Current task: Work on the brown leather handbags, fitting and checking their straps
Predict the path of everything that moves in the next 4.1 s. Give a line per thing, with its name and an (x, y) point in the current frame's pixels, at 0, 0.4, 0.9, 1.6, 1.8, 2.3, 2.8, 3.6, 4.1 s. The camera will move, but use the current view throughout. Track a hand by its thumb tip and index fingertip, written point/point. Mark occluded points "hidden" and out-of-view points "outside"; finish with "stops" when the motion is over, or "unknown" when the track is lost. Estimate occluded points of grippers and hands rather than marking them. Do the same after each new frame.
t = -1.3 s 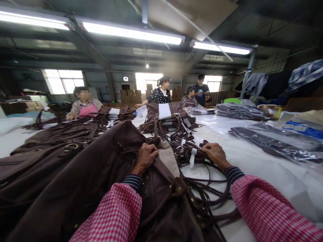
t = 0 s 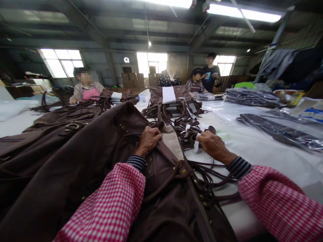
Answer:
folded brown strap with white band: (198, 140) (196, 141) (195, 140) (188, 139) hidden hidden hidden hidden hidden
right hand: (202, 141)/(199, 143) (200, 141)/(194, 141) (196, 140)/(191, 139) (185, 131)/(184, 133) (168, 137)/(168, 139) (165, 139)/(166, 142) (166, 138)/(166, 141) (164, 139)/(164, 141) (165, 139)/(163, 139)

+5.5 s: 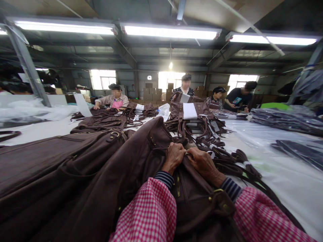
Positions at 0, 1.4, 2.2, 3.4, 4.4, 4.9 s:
brown leather handbag: (149, 178) (151, 158) (145, 177) (152, 155) (153, 150) (154, 159)
left hand: (185, 151)/(185, 154) (183, 149)/(183, 152) (183, 150)/(183, 153) (184, 151)/(185, 152) (187, 151)/(189, 149) (192, 149)/(191, 151)
right hand: (190, 155)/(188, 156) (189, 154)/(187, 152) (195, 156)/(195, 158) (189, 155)/(186, 155) (191, 149)/(189, 152) (196, 154)/(194, 153)

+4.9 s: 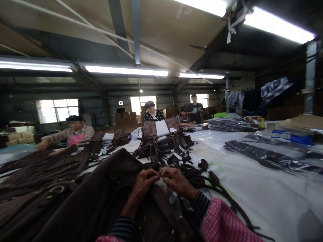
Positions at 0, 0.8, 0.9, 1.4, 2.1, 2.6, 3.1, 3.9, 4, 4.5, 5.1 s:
brown leather handbag: (116, 205) (117, 197) (118, 196) (114, 199) (115, 201) (114, 213) (115, 205) (120, 192) (117, 195) (115, 201) (117, 199)
left hand: (158, 176)/(159, 179) (159, 174)/(158, 180) (159, 175)/(159, 180) (160, 172)/(159, 178) (161, 174)/(161, 177) (162, 175)/(162, 180) (160, 175)/(160, 180) (160, 168)/(157, 174) (161, 170)/(157, 175) stops
right hand: (163, 180)/(161, 180) (163, 181)/(163, 183) (167, 179)/(169, 182) (163, 166)/(167, 169) (162, 170)/(164, 173) unknown

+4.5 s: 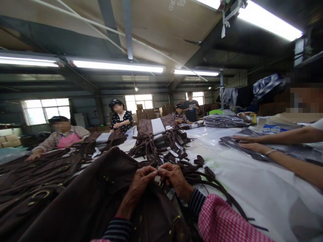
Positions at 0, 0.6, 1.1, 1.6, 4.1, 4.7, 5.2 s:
brown leather handbag: (110, 205) (112, 203) (114, 199) (113, 199) (107, 216) (105, 218) (103, 219)
right hand: (159, 170)/(159, 172) (159, 171)/(160, 173) (159, 170)/(160, 174) (157, 172)/(159, 176) (135, 205)/(142, 217) (49, 201)/(67, 161) (146, 175)/(141, 174)

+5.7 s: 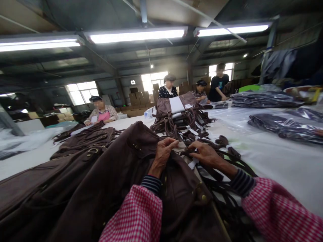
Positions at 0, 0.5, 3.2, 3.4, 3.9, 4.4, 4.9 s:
brown leather handbag: (134, 183) (134, 182) (140, 165) (142, 158) (140, 163) (145, 155) (144, 149)
left hand: (178, 141)/(178, 145) (179, 152)/(189, 154) (183, 131)/(178, 133) (177, 134)/(173, 129) unknown
right hand: (192, 154)/(188, 151) (195, 154)/(192, 149) (187, 167)/(181, 166) (190, 173)/(182, 171) (188, 156)/(189, 162) (176, 127)/(172, 127) (187, 136)/(182, 137)

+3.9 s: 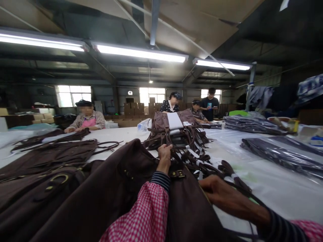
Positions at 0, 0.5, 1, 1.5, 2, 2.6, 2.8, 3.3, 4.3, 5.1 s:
brown leather handbag: (129, 198) (135, 181) (135, 173) (135, 170) (134, 175) (135, 180) (132, 186) (132, 191) (135, 182) (137, 178)
right hand: (196, 192)/(197, 200) (176, 146)/(172, 146) (189, 160)/(183, 160) (179, 150)/(179, 151) (183, 161)/(182, 162) (186, 160)/(184, 160) (186, 158)/(184, 160) (196, 180)/(200, 186) (199, 194)/(201, 201) (199, 195)/(202, 201)

